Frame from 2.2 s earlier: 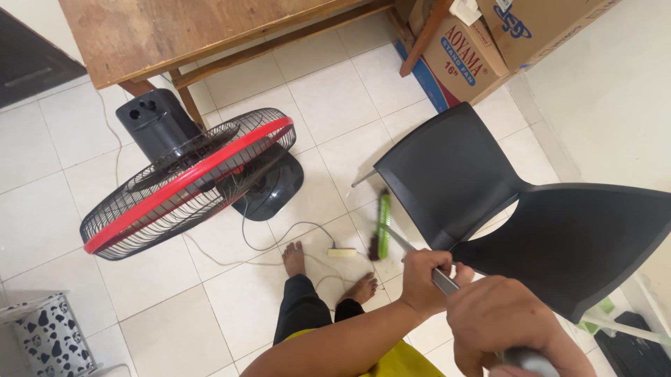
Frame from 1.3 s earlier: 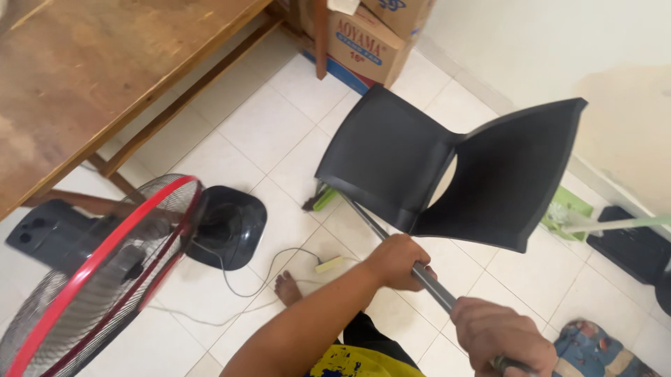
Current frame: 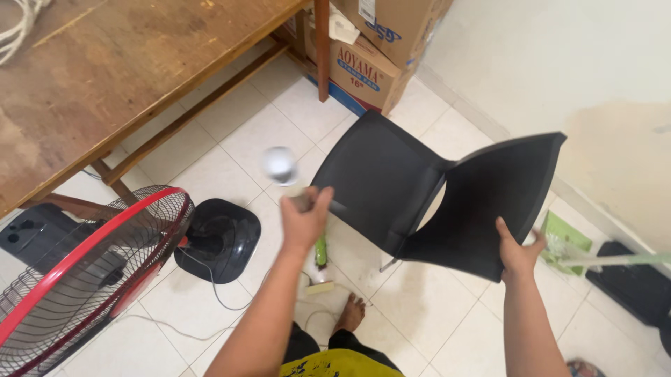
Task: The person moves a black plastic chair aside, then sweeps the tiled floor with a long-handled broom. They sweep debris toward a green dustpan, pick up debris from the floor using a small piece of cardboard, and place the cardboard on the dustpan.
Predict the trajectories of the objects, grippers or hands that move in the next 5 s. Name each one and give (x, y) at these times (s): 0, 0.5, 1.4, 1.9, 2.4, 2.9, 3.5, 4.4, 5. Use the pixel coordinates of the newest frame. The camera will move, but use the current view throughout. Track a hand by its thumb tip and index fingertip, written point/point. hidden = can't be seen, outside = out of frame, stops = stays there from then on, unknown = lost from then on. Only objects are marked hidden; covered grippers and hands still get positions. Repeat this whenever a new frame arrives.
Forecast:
black plastic chair: (430, 194) (424, 199) (336, 133) (317, 120) (302, 114) stops
long-handled green broom: (302, 201) (239, 213) (189, 173) (201, 161) (325, 213) (393, 246) (402, 260) (397, 310) outside
left hand: (327, 189)/(317, 201) (270, 193)/(259, 223) (215, 150)/(209, 180) (235, 147)/(215, 173) (343, 215)/(335, 219) (404, 240)/(389, 251) (432, 266)/(412, 274) (426, 322)/(406, 322) outside
right hand: (502, 225)/(533, 235) (480, 239)/(471, 236) (358, 150)/(359, 152) (327, 116)/(322, 125) (479, 150)/(372, 130) (478, 243)/(445, 263) (465, 292)/(440, 291) (338, 370)/(341, 361) outside

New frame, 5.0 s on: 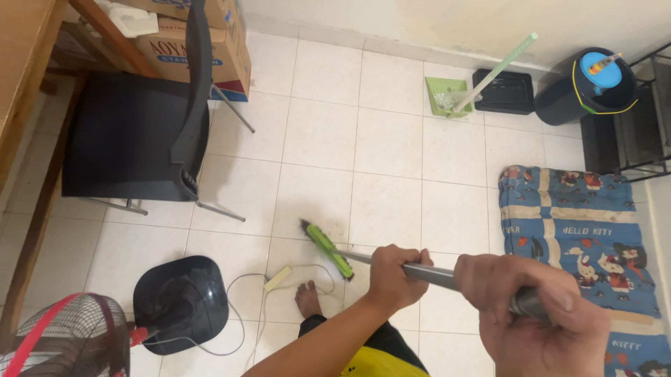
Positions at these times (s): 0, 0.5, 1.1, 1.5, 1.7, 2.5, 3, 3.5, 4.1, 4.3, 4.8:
long-handled green broom: (404, 269) (456, 221) (494, 215) (534, 218) (578, 229) (537, 137) (503, 122) (509, 144) (459, 175) (457, 148) (424, 100)
left hand: (433, 252)/(420, 276) (459, 211)/(447, 226) (481, 202)/(471, 216) (518, 203)/(506, 211) (558, 213)/(544, 232) (538, 158)/(524, 164) (496, 142)/(487, 145) (503, 172)/(485, 165) (449, 184)/(441, 193) (446, 156)/(440, 167) (420, 119)/(414, 112)
right hand: (531, 276)/(507, 310) (507, 280)/(498, 281) (544, 286)/(530, 282) (627, 302)/(573, 280) outside/(667, 276) outside/(626, 166) (577, 141)/(559, 158) (594, 173)/(567, 188) (588, 139)/(568, 169) (559, 143)/(548, 158) (443, 125)/(444, 125)

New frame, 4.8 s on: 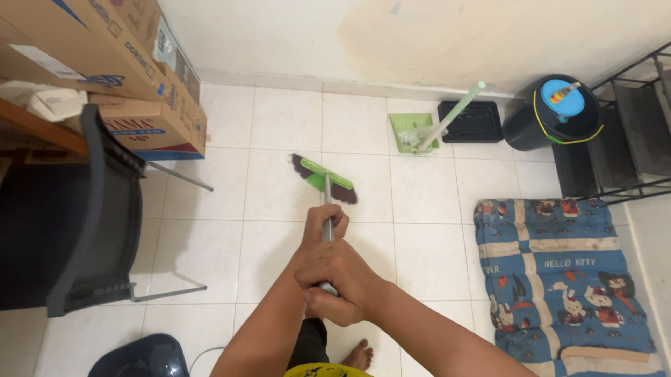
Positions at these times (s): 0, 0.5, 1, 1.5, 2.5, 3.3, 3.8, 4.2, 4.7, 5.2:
long-handled green broom: (328, 223) (335, 212) (385, 232) (381, 155) (417, 95) (371, 36) outside outside outside outside
left hand: (343, 218)/(334, 215) (355, 204)/(347, 195) (419, 225)/(392, 243) (393, 159)/(379, 168) (430, 137)/(406, 134) (382, 61)/(376, 68) (395, 12)/(391, 15) (345, 24)/(342, 23) (379, 5)/(374, 9) (405, 4)/outside
right hand: (319, 301)/(325, 293) (323, 293)/(325, 283) (500, 264)/(439, 272) (400, 184)/(400, 192) (525, 56)/(493, 87) outside outside outside outside outside

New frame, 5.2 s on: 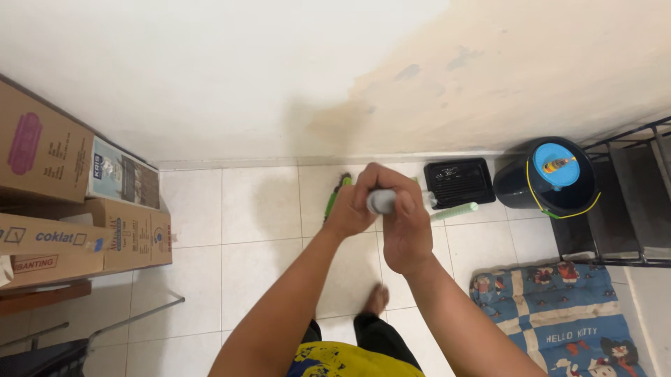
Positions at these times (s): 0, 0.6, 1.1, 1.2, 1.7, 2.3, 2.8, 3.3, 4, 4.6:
long-handled green broom: (356, 203) (373, 174) (377, 161) (379, 162) (370, 175) (384, 172) (383, 169) (351, 136) (400, 189) (407, 199)
green dustpan with handle: (440, 215) (440, 215) (439, 191) (438, 191) (439, 192) (422, 211) (428, 218) (448, 205) (452, 200) (452, 201)
left hand: (378, 205)/(378, 195) (395, 172)/(386, 187) (396, 156)/(394, 174) (399, 155)/(396, 173) (390, 162)/(384, 184) (400, 163)/(398, 181) (403, 160)/(396, 180) (364, 126)/(361, 145) (412, 174)/(407, 189) (415, 185)/(416, 203)
right hand: (404, 194)/(365, 211) (476, 196)/(491, 190) (457, 206)/(466, 198) (457, 207)/(469, 200) (452, 208)/(457, 203) (459, 221)/(460, 214) (463, 214)/(468, 210) stops

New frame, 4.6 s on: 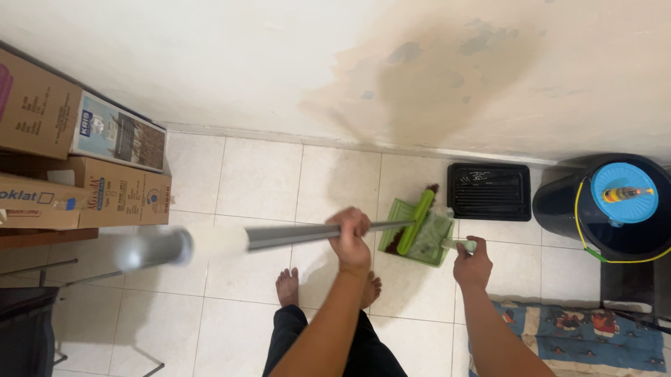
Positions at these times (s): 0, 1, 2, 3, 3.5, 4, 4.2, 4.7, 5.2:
long-handled green broom: (341, 229) (381, 218) (390, 206) (399, 201) (406, 223) (417, 217) (418, 220) (435, 240) (479, 277)
green dustpan with handle: (419, 235) (436, 230) (442, 231) (474, 250) (483, 258) (477, 261) (474, 265) (472, 283) (460, 338)
left hand: (354, 213)/(353, 237) (411, 214)/(401, 223) (418, 198)/(415, 207) (424, 189)/(415, 202) (427, 213)/(419, 232) (445, 209)/(434, 224) (443, 220)/(437, 229) (464, 234)/(444, 252) (511, 296)/(474, 301)
right hand: (458, 244)/(467, 239) (482, 253)/(494, 251) (490, 264)/(501, 262) (510, 280)/(524, 277) (510, 282)/(525, 281) (512, 294)/(525, 295) (501, 299)/(514, 301) (474, 331)/(470, 341) outside

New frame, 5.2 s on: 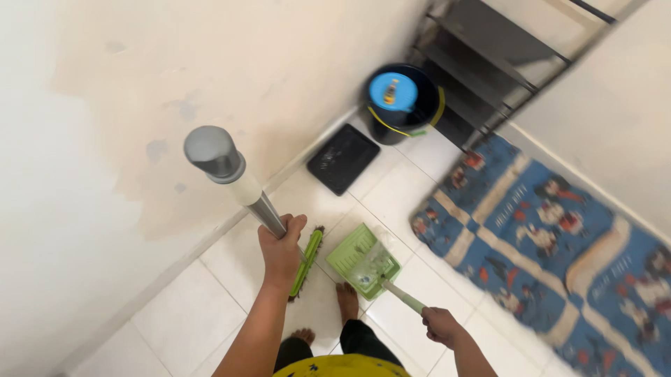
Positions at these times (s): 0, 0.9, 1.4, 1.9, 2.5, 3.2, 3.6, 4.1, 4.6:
long-handled green broom: (277, 228) (388, 338) outside outside outside outside outside hidden hidden
green dustpan with handle: (364, 262) (414, 376) outside outside outside outside outside outside outside
left hand: (303, 219)/(289, 243) (416, 351)/(395, 364) outside outside outside outside outside unknown
right hand: (421, 309)/(419, 317) outside outside outside outside outside outside outside outside

